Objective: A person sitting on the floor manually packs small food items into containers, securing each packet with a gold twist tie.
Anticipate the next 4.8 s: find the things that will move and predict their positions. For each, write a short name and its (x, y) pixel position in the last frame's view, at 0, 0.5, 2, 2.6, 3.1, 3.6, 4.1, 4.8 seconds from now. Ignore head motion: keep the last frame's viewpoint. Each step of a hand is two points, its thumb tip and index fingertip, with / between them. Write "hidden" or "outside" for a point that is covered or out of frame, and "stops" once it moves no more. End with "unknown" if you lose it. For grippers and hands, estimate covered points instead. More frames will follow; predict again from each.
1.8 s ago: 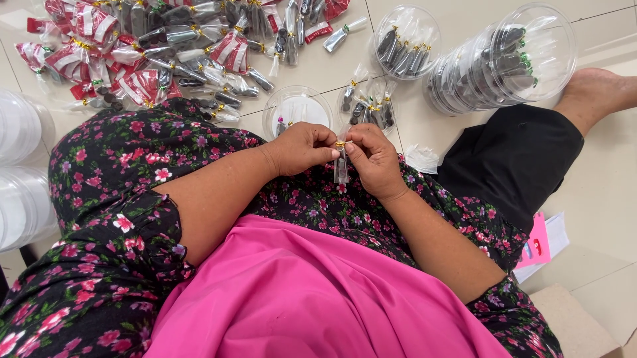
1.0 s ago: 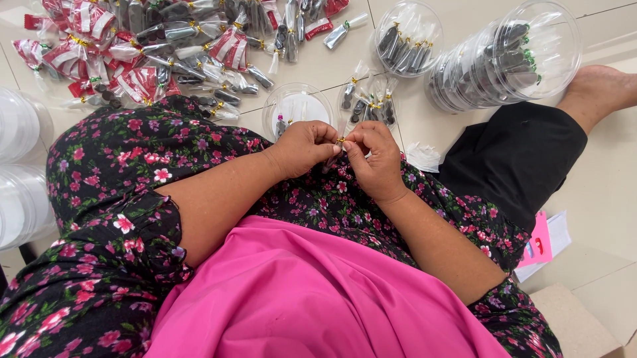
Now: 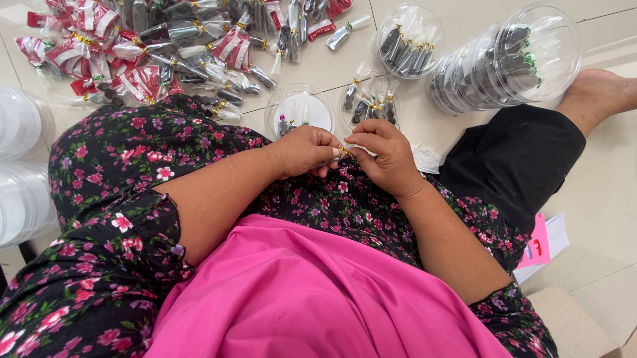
clear packet of dark snacks with gold twist tie: (337, 155) (340, 157) (344, 146) (350, 170) (349, 173) (350, 150) (351, 146) (353, 144)
left hand: (334, 153)/(339, 155) (332, 154)/(339, 149) (339, 152)/(342, 158) (349, 167)/(351, 175) (346, 169)/(347, 178) (345, 155)/(349, 156) (346, 150)/(347, 147) (347, 151)/(348, 145)
right hand: (350, 146)/(347, 139) (347, 157)/(343, 141) (371, 139)/(367, 125) (362, 162)/(364, 158) (355, 168)/(352, 162) (352, 145)/(353, 144) (354, 139)/(352, 142) (360, 143)/(357, 149)

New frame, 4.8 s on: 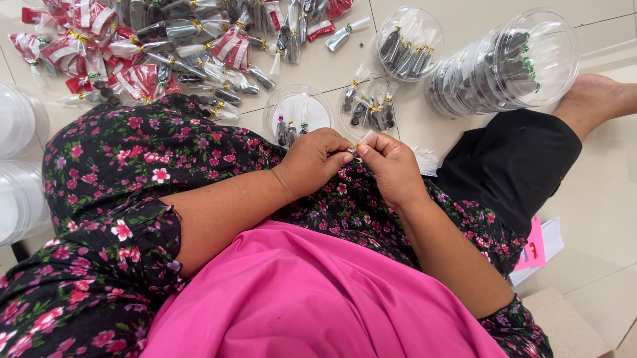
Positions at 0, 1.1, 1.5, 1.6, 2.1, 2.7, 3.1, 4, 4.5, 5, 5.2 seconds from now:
clear packet of dark snacks with gold twist tie: (354, 149) (342, 141) (347, 145) (347, 145) (350, 146) (340, 134) (339, 140) (319, 128) (321, 131) stops
left hand: (348, 156)/(349, 151) (337, 130)/(336, 127) (340, 139)/(337, 137) (340, 139)/(337, 138) (342, 146)/(340, 142) (337, 128)/(336, 121) (333, 130)/(332, 125) (316, 120)/(314, 117) (319, 127)/(320, 120) (313, 131)/(317, 115) (304, 134)/(310, 124)
right hand: (361, 149)/(358, 155) (348, 153)/(348, 145) (353, 144)/(350, 127) (352, 144)/(351, 126) (352, 148)/(349, 136) (344, 153)/(344, 145) (341, 157)/(341, 152) stops

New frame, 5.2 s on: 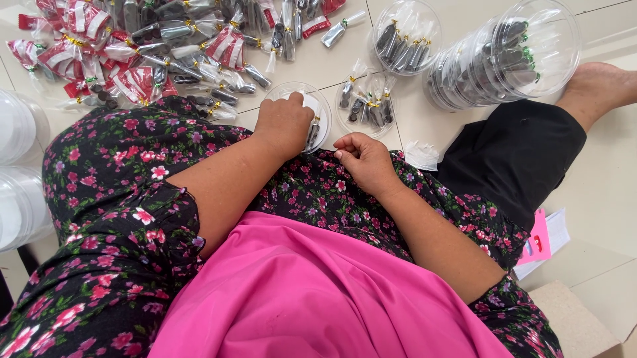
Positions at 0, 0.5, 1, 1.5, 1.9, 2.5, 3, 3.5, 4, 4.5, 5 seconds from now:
clear packet of dark snacks with gold twist tie: (374, 109) (374, 109) (374, 109) (374, 109) (374, 109) (374, 109) (375, 115) (374, 115) (364, 117) (335, 144) (329, 156)
left hand: (298, 129)/(305, 119) (301, 135)/(309, 122) (299, 135)/(305, 123) (273, 106)/(281, 101) (297, 143)/(305, 137) (293, 142)/(292, 141) (297, 143)/(300, 139) (315, 131)/(315, 126) (325, 127)/(330, 115) (333, 134)/(338, 129) (334, 145)/(336, 145)
right hand: (339, 154)/(337, 147) (340, 153)/(338, 146) (340, 154)/(338, 146) (343, 152)/(340, 144) (346, 150)/(343, 141) (379, 123)/(384, 113) (375, 132)/(381, 121) (376, 127)/(380, 123) (365, 128)/(373, 119) (337, 147)/(343, 140) (343, 149)/(341, 141)

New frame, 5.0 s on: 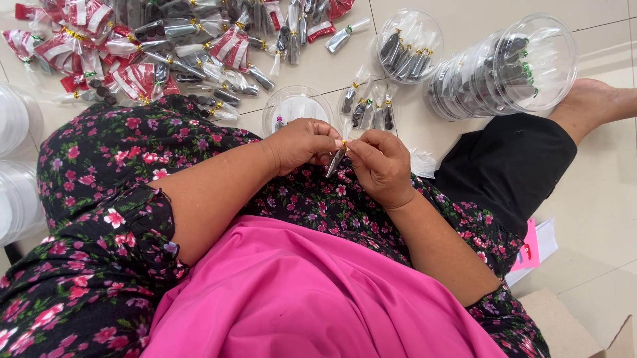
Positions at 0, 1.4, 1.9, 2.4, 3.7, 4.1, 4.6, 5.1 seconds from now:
clear packet of dark snacks with gold twist tie: (338, 154) (342, 157) (348, 158) (347, 159) (348, 163) (356, 150) (350, 150) (350, 151)
left hand: (337, 145)/(339, 145) (345, 154)/(346, 148) (350, 153)/(351, 151) (354, 158)/(351, 160) (353, 151)/(349, 151) (352, 151)/(354, 147) (346, 147)/(347, 138) (345, 146)/(349, 145)
right hand: (348, 149)/(347, 141) (353, 150)/(356, 151) (359, 153)/(362, 155) (356, 156)/(360, 158) (359, 150)/(361, 147) (359, 153)/(356, 159) (355, 148)/(354, 151) (355, 151)/(351, 153)

